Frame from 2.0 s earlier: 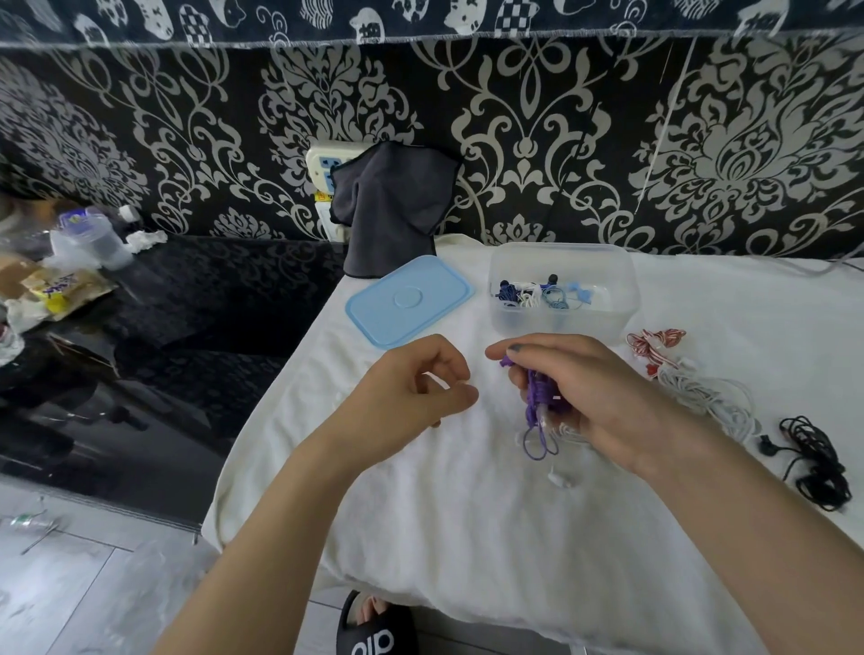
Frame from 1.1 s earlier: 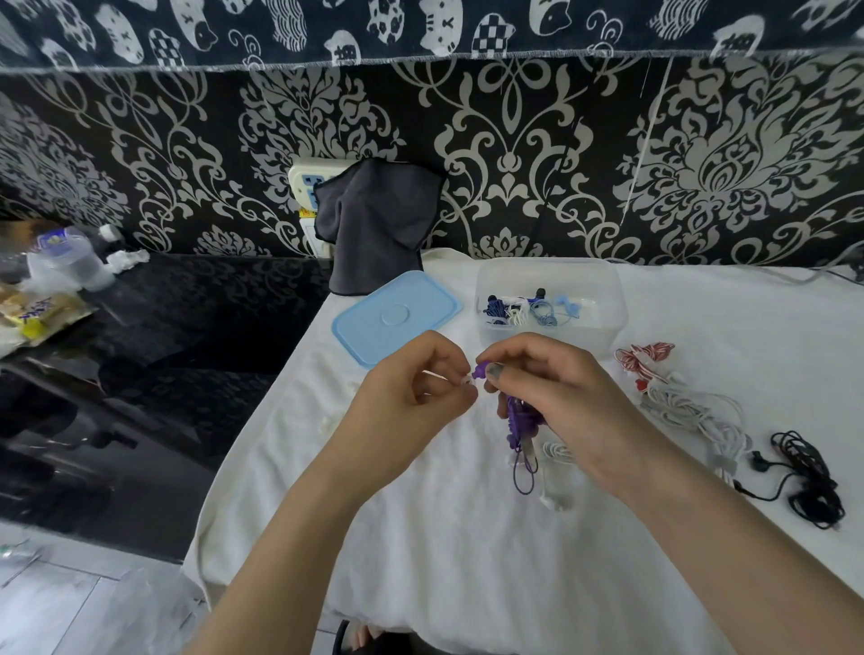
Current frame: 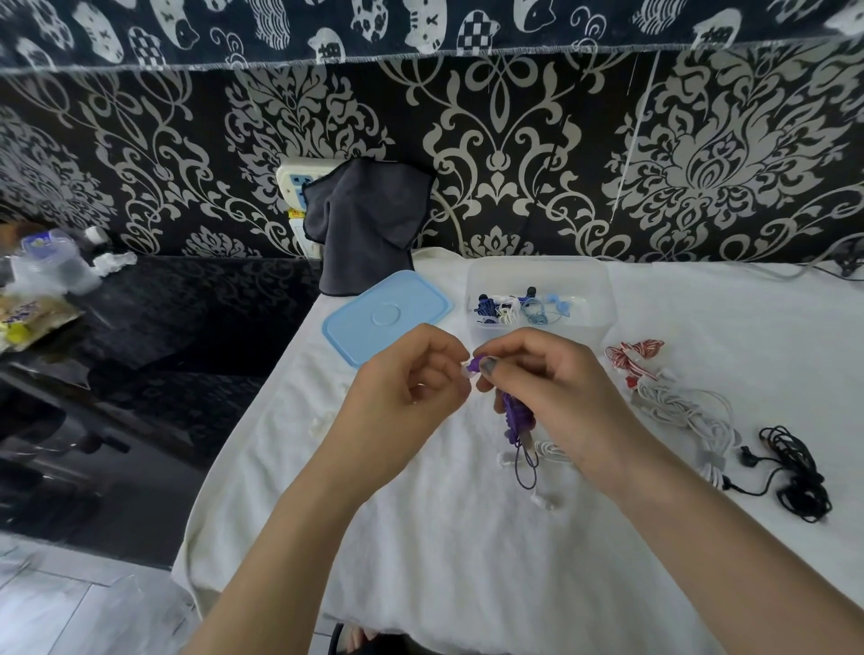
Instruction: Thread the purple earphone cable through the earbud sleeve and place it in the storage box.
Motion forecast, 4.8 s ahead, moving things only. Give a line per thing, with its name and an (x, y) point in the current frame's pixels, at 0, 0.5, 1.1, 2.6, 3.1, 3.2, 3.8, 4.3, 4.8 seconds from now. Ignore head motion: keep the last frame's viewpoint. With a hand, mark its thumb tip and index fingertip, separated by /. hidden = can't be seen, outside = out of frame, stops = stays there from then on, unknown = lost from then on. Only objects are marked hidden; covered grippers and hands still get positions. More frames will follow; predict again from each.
purple earphones: (517, 417) (524, 411) (527, 409) (541, 409) (545, 409) (542, 407) (547, 410) (550, 406) (504, 394)
translucent earbud sleeve: (466, 367) (472, 364) (473, 362) hidden (496, 347) (497, 345) (494, 344) (491, 344) hidden
left hand: (459, 384)/(469, 366) (471, 375)/(477, 364) (471, 371)/(467, 368) (481, 364)/(482, 350) (481, 344)/(489, 345) (488, 347)/(491, 344) (486, 356)/(491, 343) (483, 355)/(490, 341) (447, 346)/(456, 340)
right hand: (485, 361)/(475, 361) (483, 363)/(483, 364) (486, 361)/(485, 364) (492, 354)/(491, 360) (495, 348)/(485, 350) (495, 347)/(488, 350) (493, 347)/(491, 351) (490, 344)/(482, 350) (495, 340)/(464, 355)

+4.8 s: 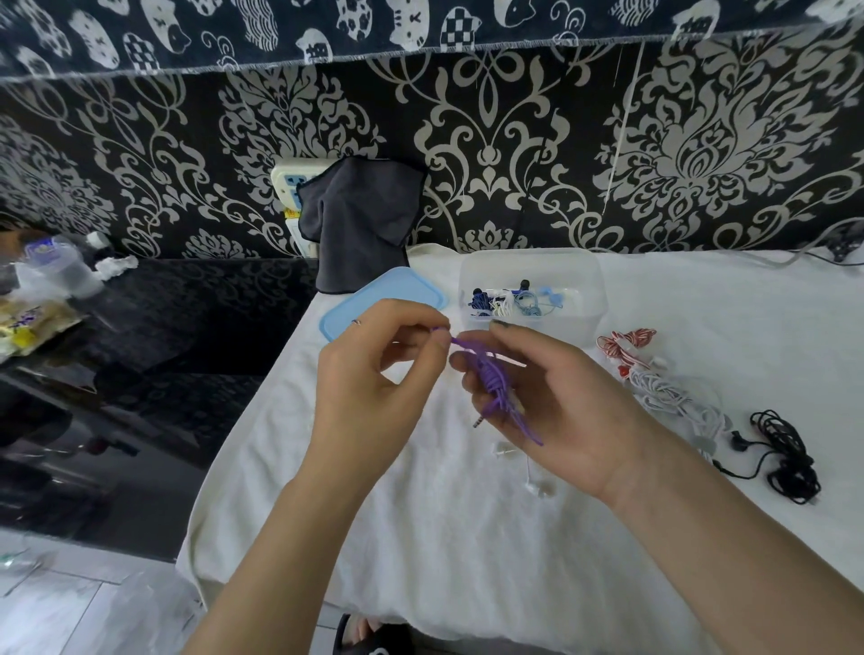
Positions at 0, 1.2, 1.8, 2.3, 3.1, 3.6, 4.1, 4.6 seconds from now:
purple earphones: (493, 382) (468, 392) (455, 404) (461, 409) (469, 397) (464, 393) (465, 393) (474, 389)
translucent earbud sleeve: hidden hidden hidden hidden (434, 372) (439, 372) (442, 368) (449, 361)
left hand: (436, 337)/(444, 331) (317, 402)/(334, 390) (336, 389)/(349, 368) (355, 384)/(354, 383) (436, 381)/(429, 371) (436, 377)/(439, 374) (436, 376)/(438, 370) (440, 365)/(453, 358)
right hand: (482, 331)/(453, 346) (478, 387)/(464, 367) (452, 374)/(443, 366) (451, 377)/(445, 366) (468, 369)/(457, 358) (464, 363)/(458, 356) (462, 363)/(459, 355) (467, 358)/(468, 351)

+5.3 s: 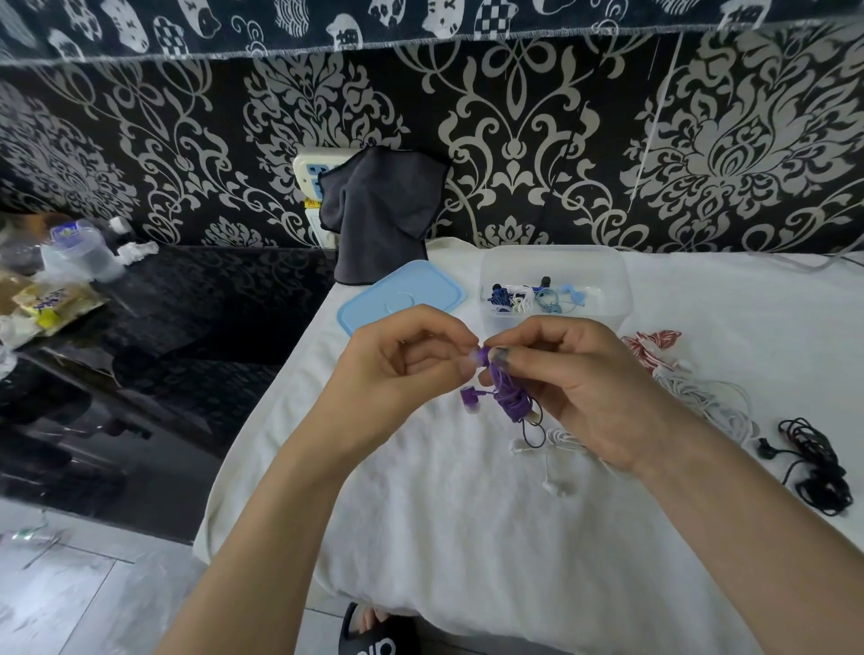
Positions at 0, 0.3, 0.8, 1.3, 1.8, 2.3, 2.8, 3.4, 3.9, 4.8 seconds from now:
purple earphones: (509, 393) (505, 392) (506, 388) (506, 380) (512, 383) (515, 389) (517, 380) (526, 376) (527, 373) (529, 380)
translucent earbud sleeve: hidden (471, 396) (472, 396) (476, 388) (482, 393) (484, 401) (489, 387) (493, 391) (491, 382) (517, 397)
translucent earbud sleeve: (474, 357) (475, 353) (476, 346) (480, 338) (484, 342) (483, 346) (497, 329) (502, 325) (505, 322) (507, 319)
left hand: (471, 366)/(470, 352) (471, 362)/(464, 354) (477, 354)/(467, 350) (476, 347)/(464, 344) (481, 350)/(472, 346) (481, 353)/(476, 349) (480, 337)/(490, 331) (490, 335)/(492, 336) (493, 326)/(491, 327) (492, 330)/(494, 324)
right hand: (498, 357)/(486, 351) (498, 353)/(485, 351) (502, 347)/(495, 341) (501, 342)/(499, 336) (502, 343)/(497, 333) (504, 348)/(494, 340) (503, 339)/(488, 336) (512, 333)/(493, 330) (514, 331)/(498, 329) (513, 315)/(503, 341)

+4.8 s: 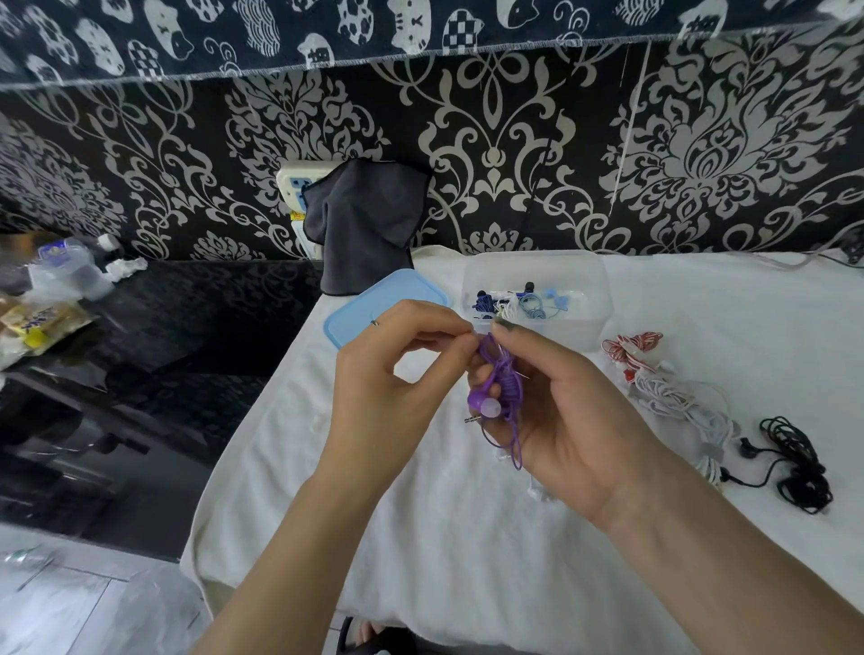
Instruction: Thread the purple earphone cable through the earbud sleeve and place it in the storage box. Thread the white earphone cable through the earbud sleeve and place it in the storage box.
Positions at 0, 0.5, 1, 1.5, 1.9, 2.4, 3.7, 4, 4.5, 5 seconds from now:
purple earphones: (502, 389) (506, 392) (503, 392) (515, 391) (527, 399) (534, 393) (542, 267) (526, 291) (550, 301) (550, 301)
white earphones: (536, 489) (536, 489) (536, 489) (536, 489) (536, 489) (536, 489) (536, 489) (536, 489) (536, 489) (552, 459)
translucent earbud sleeve: (490, 406) (505, 409) (508, 408) (531, 405) (548, 404) (556, 399) hidden hidden hidden hidden
left hand: (467, 340)/(467, 334) (471, 352)/(470, 348) (459, 337)/(467, 350) (471, 349)/(477, 342) (466, 348)/(470, 350) (474, 356)/(476, 348) (484, 305)/(500, 303) (495, 356)/(505, 354) (480, 397)/(484, 402) (530, 468)/(527, 417)
right hand: (484, 325)/(475, 352) (484, 329)/(472, 348) (479, 331)/(467, 348) (483, 326)/(472, 342) (482, 336)/(474, 356) (490, 331)/(474, 355) (544, 274)/(533, 258) (539, 298)/(542, 299) (551, 437)/(537, 408) (528, 424)/(516, 424)

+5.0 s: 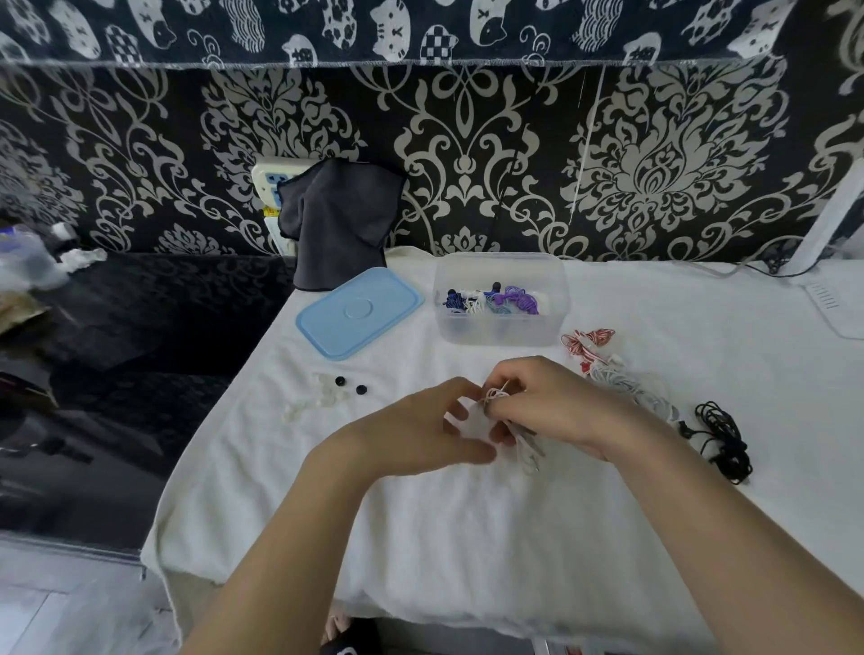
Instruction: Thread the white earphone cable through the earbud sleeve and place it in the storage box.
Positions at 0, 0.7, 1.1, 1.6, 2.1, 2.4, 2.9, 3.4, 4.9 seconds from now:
white earphones: (513, 425) (467, 397) (468, 399) (479, 408) (470, 345) (471, 334) (480, 324) (483, 323) (480, 367)
translucent earbud sleeve: hidden hidden hidden hidden hidden (420, 350) (426, 343) (430, 334) (432, 335)
left hand: (495, 448)/(492, 403) (427, 375)/(437, 383) (377, 377)/(394, 366) (334, 400)/(346, 389) (383, 365)/(384, 361) (415, 357)/(413, 350) (424, 348)/(419, 345) (423, 343)/(424, 332) (429, 338)/(432, 339)
right hand: (493, 408)/(483, 409) (449, 377)/(434, 368) (432, 373)/(423, 372) (440, 376)/(422, 367) (445, 353)/(444, 348) (444, 339)/(434, 334) (448, 334)/(437, 330) (449, 331)/(447, 328) (444, 337)/(444, 337)

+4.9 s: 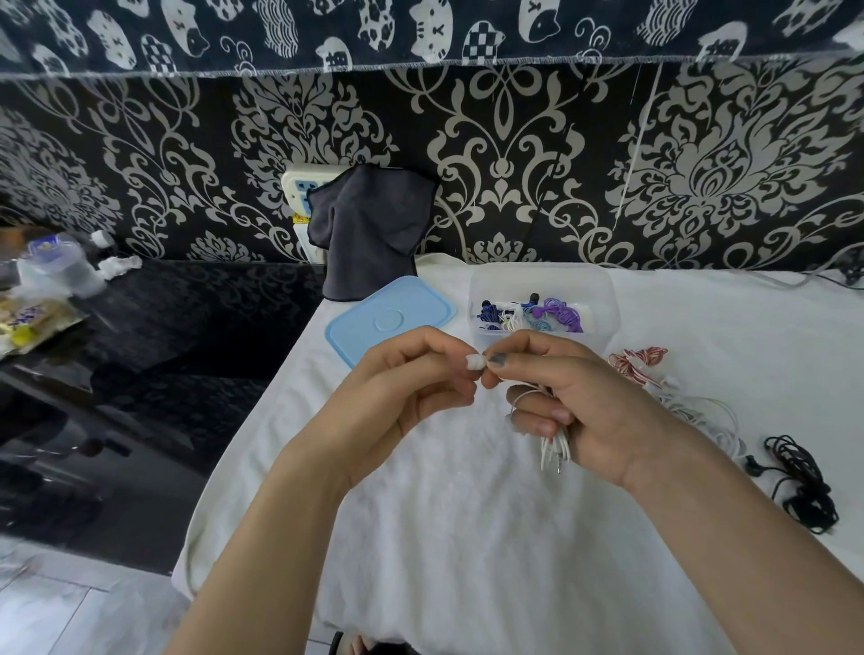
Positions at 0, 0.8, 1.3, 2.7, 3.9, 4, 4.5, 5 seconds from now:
white earphones: (548, 427) (535, 425) (537, 423) (515, 469) (522, 466) (525, 463) (534, 450) (546, 438)
translucent earbud sleeve: hidden hidden hidden hidden (358, 418) (362, 409) (406, 394) (462, 375)
left hand: (471, 365)/(474, 366) (462, 346)/(469, 351) (476, 357)/(478, 350) (394, 377)/(418, 374) (347, 425)/(350, 420) (354, 414)/(354, 411) (429, 383)/(440, 386) (457, 387)/(460, 375)
right hand: (486, 363)/(487, 364) (488, 357)/(493, 355) (491, 357)/(488, 352) (452, 376)/(446, 402) (446, 378)/(453, 393) (451, 376)/(458, 392) (466, 364)/(479, 381) (482, 368)/(482, 348)

